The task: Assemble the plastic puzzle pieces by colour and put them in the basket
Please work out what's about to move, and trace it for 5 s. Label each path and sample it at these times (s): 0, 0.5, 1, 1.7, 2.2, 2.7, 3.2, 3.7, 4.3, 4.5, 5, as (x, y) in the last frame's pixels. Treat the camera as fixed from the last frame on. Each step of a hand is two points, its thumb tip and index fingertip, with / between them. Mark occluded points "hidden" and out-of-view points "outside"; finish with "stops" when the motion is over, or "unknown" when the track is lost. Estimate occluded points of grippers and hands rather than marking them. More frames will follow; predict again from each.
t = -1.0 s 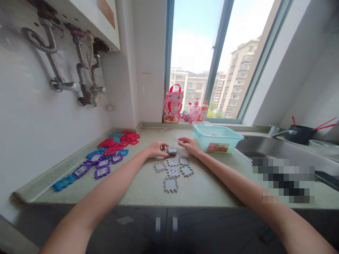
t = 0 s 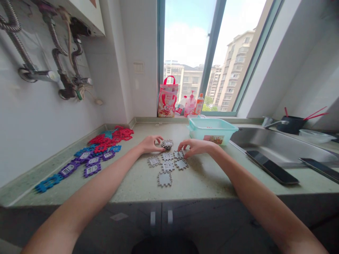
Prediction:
grey puzzle piece: (179, 155) (178, 154) (167, 139) hidden hidden hidden hidden hidden hidden hidden hidden
grey puzzle piece: (167, 157) (167, 157) (167, 157) (166, 156) (167, 139) hidden hidden hidden hidden hidden hidden
grey puzzle piece: (154, 162) (154, 162) (154, 162) (154, 162) (154, 162) (154, 163) (167, 135) hidden hidden hidden hidden
grey puzzle piece: (181, 164) (181, 164) (181, 164) (181, 164) (181, 164) (181, 164) (181, 164) (181, 164) (169, 133) (167, 136) hidden
right hand: (186, 159)/(179, 153) (184, 158)/(177, 154) (173, 144)/(169, 140) (172, 160)/(167, 156) (171, 142)/(170, 140) (156, 165)/(152, 160) (168, 138)/(168, 136) (179, 161)/(174, 154) (171, 139)/(171, 132) (168, 139)/(168, 135) (171, 168)/(165, 161)

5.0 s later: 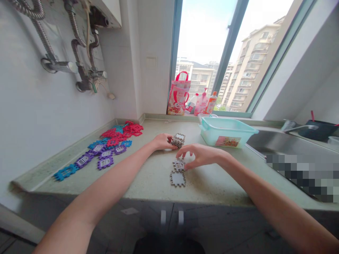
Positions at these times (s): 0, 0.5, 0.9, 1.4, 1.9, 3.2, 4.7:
grey window puzzle piece: (179, 165) (180, 134) hidden hidden hidden hidden hidden
grey puzzle piece: (178, 179) (178, 179) (178, 179) (176, 177) (180, 133) hidden hidden
right hand: (184, 166)/(178, 159) (184, 139)/(182, 134) (185, 133)/(181, 133) (181, 185)/(173, 175) (180, 136)/(178, 133) (174, 142)/(172, 135) (175, 144)/(172, 135)

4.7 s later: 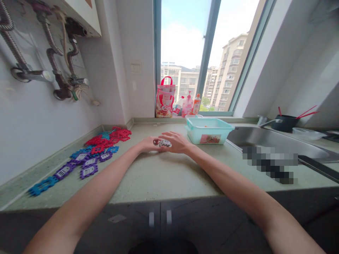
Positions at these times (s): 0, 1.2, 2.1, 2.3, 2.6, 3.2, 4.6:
bunch of purple puzzle pieces: (85, 162) (85, 162) (85, 162) (89, 163) (95, 163) (146, 159) (159, 145)
left hand: (162, 151)/(162, 145) (150, 144)/(155, 141) (146, 144)/(150, 141) (115, 149)/(119, 144) (104, 167)/(98, 159) (164, 171)/(158, 156) (152, 148)/(155, 142)
right hand: (161, 147)/(158, 138) (203, 119)/(210, 116) (168, 144)/(166, 139) (169, 144)/(167, 141) (169, 144)/(168, 141) (170, 144)/(168, 141) (169, 149)/(166, 147)

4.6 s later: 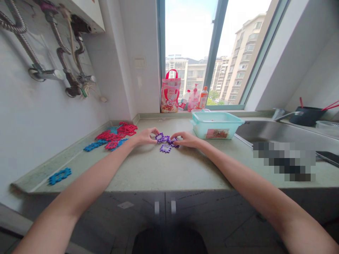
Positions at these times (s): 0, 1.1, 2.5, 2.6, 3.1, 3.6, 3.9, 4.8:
purple window puzzle piece: (165, 148) (165, 148) (165, 148) (165, 148) (165, 148) (165, 148) (164, 152) (167, 136)
left hand: (156, 142)/(159, 136) (164, 142)/(164, 132) (163, 144)/(165, 131) (163, 144)/(165, 131) (165, 145)/(165, 139) stops
right hand: (174, 143)/(170, 140) (177, 147)/(174, 141) (170, 140)/(166, 134) (170, 142)/(166, 137) (170, 143)/(165, 137) (170, 143)/(168, 137) (168, 157)/(165, 153) (169, 144)/(165, 133)

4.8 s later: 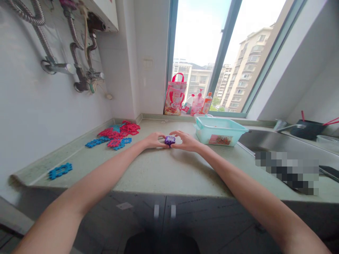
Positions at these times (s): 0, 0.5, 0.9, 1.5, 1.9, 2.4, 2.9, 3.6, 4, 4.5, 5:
bunch of purple puzzle pieces: (169, 140) (171, 140) (189, 120) (207, 124) stops
blue puzzle piece: (60, 171) (60, 171) (60, 171) (60, 171) (60, 171) (60, 171) (58, 177) (143, 153) stops
bunch of blue puzzle pieces: (97, 142) (97, 142) (97, 142) (97, 142) (97, 142) (97, 142) (97, 142) (97, 142) (97, 142) (108, 142) (141, 154)
left hand: (168, 148)/(167, 141) (163, 144)/(164, 138) (163, 141)/(163, 137) (163, 143)/(163, 137) (162, 143)/(163, 138) (160, 141)/(160, 139) (73, 175)/(79, 168) (108, 148)/(115, 145) (91, 140)/(96, 136) (108, 142)/(109, 136) (136, 154)/(137, 149)
right hand: (171, 147)/(168, 135) (170, 147)/(167, 137) (187, 126)/(186, 117) (223, 109)/(229, 101) (180, 133)/(175, 130) (174, 142)/(171, 139) (173, 142)/(170, 139) (172, 148)/(166, 144) (171, 149)/(164, 147) (170, 150)/(164, 148) (168, 149)/(164, 145)

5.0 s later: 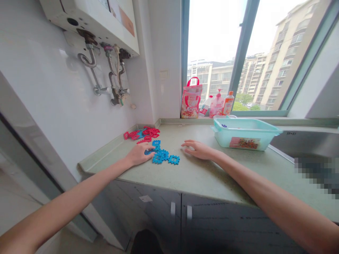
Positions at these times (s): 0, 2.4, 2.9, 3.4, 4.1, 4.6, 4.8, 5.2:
blue puzzle piece: (158, 159) (165, 162) stops
bunch of blue puzzle pieces: (159, 153) (163, 151) (163, 151) (178, 150) (173, 150) stops
blue puzzle piece: hidden (157, 142) (161, 144) (165, 142) (170, 139) (168, 139) (167, 140) (169, 144)
left hand: (155, 154)/(156, 149) (155, 140)/(156, 140) (159, 142)/(161, 141) (181, 156)/(185, 144) (169, 137)/(172, 137) (166, 142)/(167, 141) (167, 142)/(166, 140) (167, 147)/(170, 141)

